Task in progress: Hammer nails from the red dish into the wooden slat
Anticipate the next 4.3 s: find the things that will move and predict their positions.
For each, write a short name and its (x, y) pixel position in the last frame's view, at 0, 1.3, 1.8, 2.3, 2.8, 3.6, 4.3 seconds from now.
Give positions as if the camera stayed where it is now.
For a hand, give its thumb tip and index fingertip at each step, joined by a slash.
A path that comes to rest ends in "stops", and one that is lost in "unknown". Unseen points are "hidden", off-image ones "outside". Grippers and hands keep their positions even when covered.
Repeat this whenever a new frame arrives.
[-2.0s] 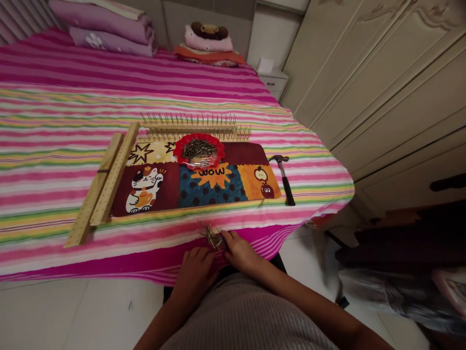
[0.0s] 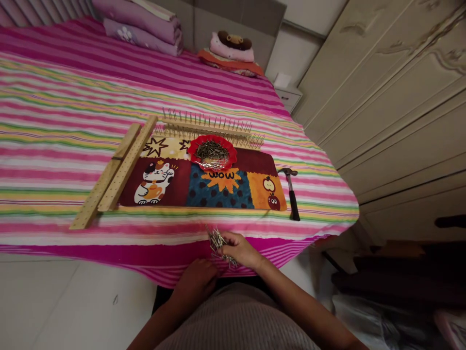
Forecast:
large bunch of metal nails: (221, 246) (205, 161) hidden hidden hidden hidden hidden
small bunch of metal nails: hidden (210, 242) (208, 231) (216, 251) (215, 250) (211, 248) (229, 239)
left hand: (213, 276)/(216, 280) (213, 272)/(224, 269) (214, 281)/(217, 285) (216, 283)/(218, 287) (218, 284)/(215, 288) stops
right hand: (219, 252)/(216, 248) (213, 156)/(204, 153) (207, 235)/(207, 233) (235, 262)/(231, 261) (223, 253)/(221, 246) (207, 255)/(210, 248) (219, 242)/(220, 245)

